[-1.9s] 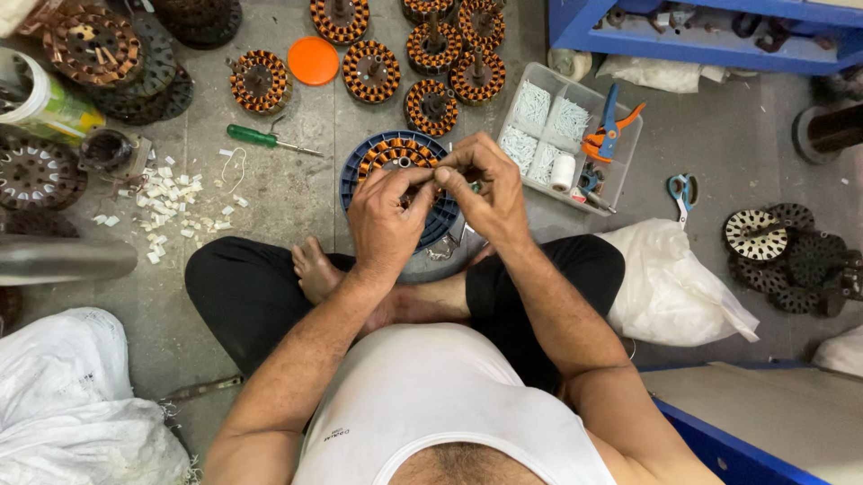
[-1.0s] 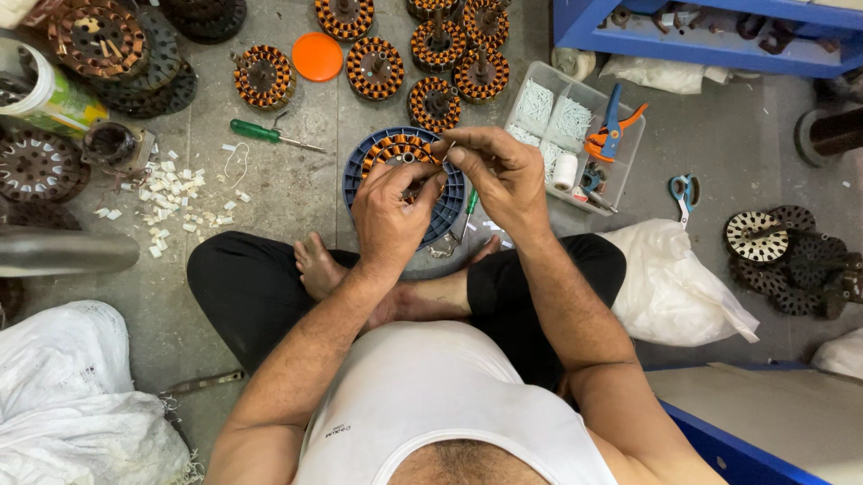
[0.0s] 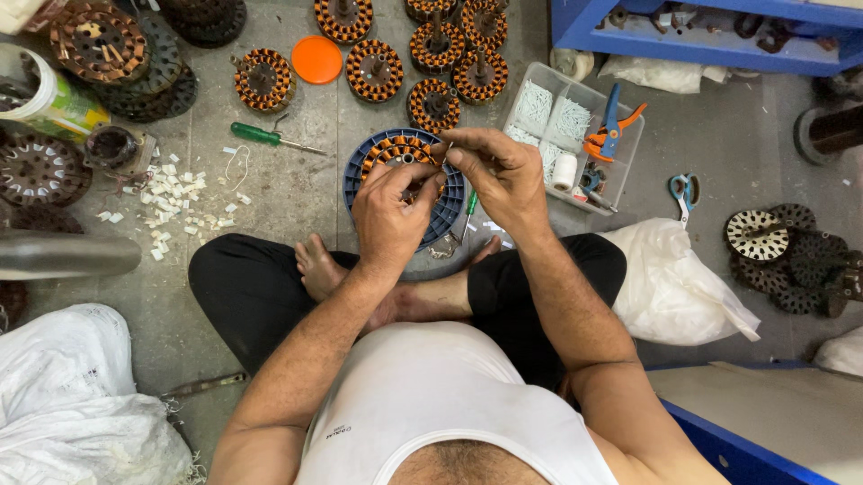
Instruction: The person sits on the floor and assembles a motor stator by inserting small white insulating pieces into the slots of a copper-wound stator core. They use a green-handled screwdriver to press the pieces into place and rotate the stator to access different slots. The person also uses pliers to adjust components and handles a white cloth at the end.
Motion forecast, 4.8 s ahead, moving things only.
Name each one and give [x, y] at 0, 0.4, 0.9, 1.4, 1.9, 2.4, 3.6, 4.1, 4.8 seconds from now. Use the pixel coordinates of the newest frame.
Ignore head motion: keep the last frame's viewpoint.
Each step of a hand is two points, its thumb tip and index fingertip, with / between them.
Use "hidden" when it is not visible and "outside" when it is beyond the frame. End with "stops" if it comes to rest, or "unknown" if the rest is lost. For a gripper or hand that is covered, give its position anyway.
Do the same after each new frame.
left hand: [442, 178]/[434, 173] [441, 178]/[433, 174] [438, 185]/[428, 181] [425, 184]/[419, 175] [429, 176]/[424, 166] [427, 174]/[421, 169] [420, 171]/[418, 166] [429, 166]/[428, 160] [446, 177]/[444, 161]
right hand: [453, 155]/[447, 135] [449, 158]/[443, 139] [447, 167]/[445, 152] [435, 176]/[453, 115] [433, 185]/[448, 114] [427, 189]/[442, 112] [424, 189]/[444, 108] [427, 185]/[452, 115] [448, 195]/[483, 129]

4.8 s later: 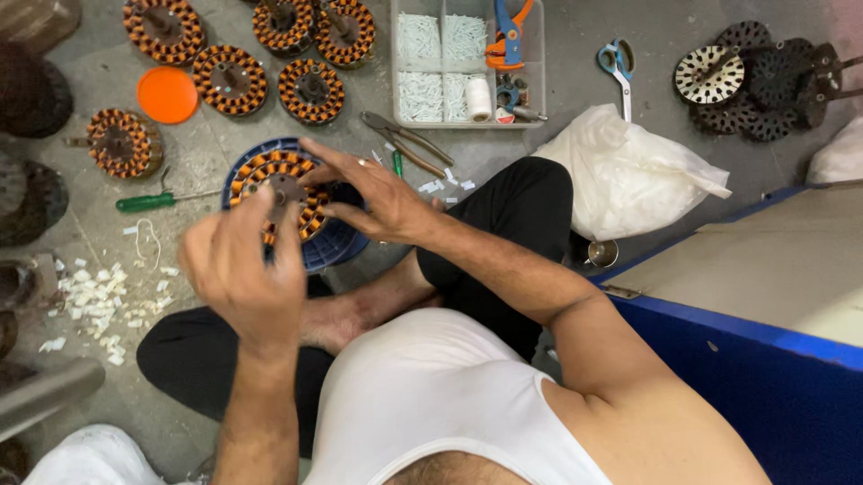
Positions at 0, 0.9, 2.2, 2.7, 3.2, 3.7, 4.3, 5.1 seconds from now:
translucent plastic bag of white pieces: hidden hidden [582, 332] [452, 260] [431, 288] [450, 258] [412, 274] [413, 302]
left hand: [292, 209]/[275, 198] [410, 216]/[411, 202] [480, 281]/[489, 253] [437, 265]/[467, 246] [384, 248]/[438, 230] [450, 302]/[442, 254] [416, 294]/[393, 257] [406, 304]/[393, 296]
right hand: [325, 212]/[310, 139] [469, 152]/[469, 120] [590, 357]/[602, 356] [488, 294]/[493, 274] [473, 267]/[472, 239] [502, 233]/[514, 225] [474, 254]/[474, 246] [488, 272]/[484, 263]

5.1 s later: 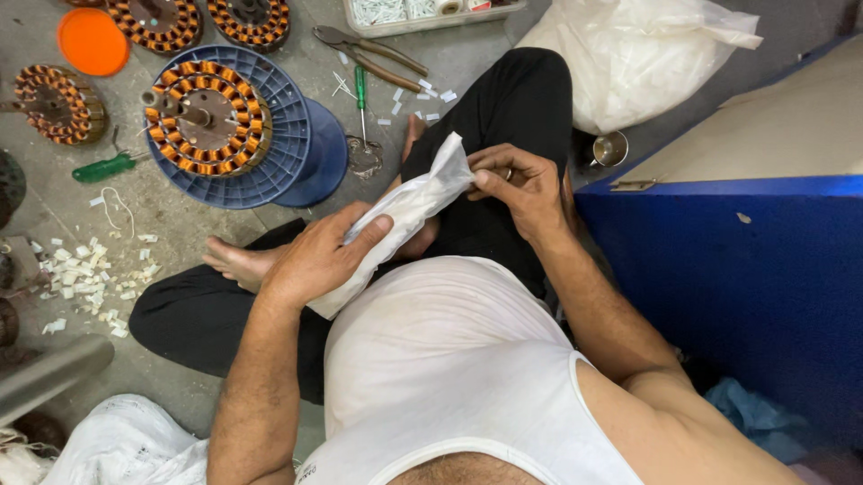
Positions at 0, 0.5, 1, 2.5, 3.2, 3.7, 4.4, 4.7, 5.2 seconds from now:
translucent plastic bag of white pieces: [401, 218] [405, 213] [404, 216] [417, 225] [416, 221] [422, 210] [419, 196] [411, 211] [411, 206]
left hand: [387, 220]/[381, 215] [389, 213]/[385, 199] [395, 216]/[388, 207] [421, 212]/[419, 194] [421, 199]/[420, 187] [422, 193]/[418, 185] [426, 219]/[412, 182] [425, 228]/[402, 180] [422, 219]/[406, 193]
right hand: [480, 175]/[475, 165] [476, 181]/[477, 176] [468, 187]/[467, 176] [430, 200]/[438, 195] [431, 199]/[438, 193] [458, 173]/[460, 176] [495, 160]/[483, 152] [489, 160]/[454, 162] [485, 167]/[452, 170]

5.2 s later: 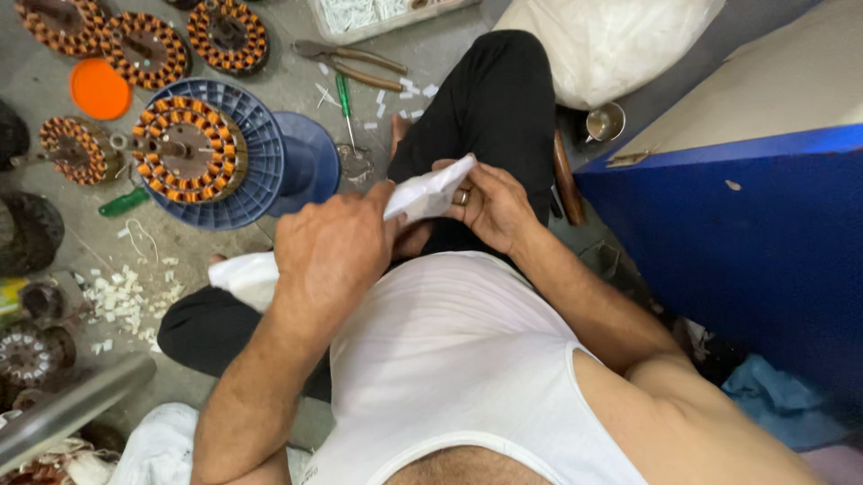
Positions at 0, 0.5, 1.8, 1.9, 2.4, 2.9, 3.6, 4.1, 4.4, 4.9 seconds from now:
translucent plastic bag of white pieces: [398, 209] [407, 217] [400, 235] [399, 230] [409, 225] [408, 230] [405, 231] [393, 233] [279, 252] [41, 412]
small white insulating pieces: hidden hidden hidden hidden hidden hidden hidden [434, 208] [504, 145] [533, 103]
left hand: [404, 221]/[387, 196] [399, 227]/[381, 209] [416, 223]/[408, 213] [414, 216]/[405, 211] [421, 209]/[418, 204] [423, 215]/[420, 205] [421, 212]/[418, 212] [400, 209]/[396, 204] [247, 249]/[238, 236] outside
right hand: [472, 162]/[440, 168] [471, 162]/[458, 153] [445, 208]/[442, 180] [452, 208]/[446, 178] [453, 201]/[457, 160] [444, 212]/[461, 151] [435, 211]/[437, 179] [448, 208]/[448, 160] [511, 143]/[508, 128] [528, 116]/[534, 89]

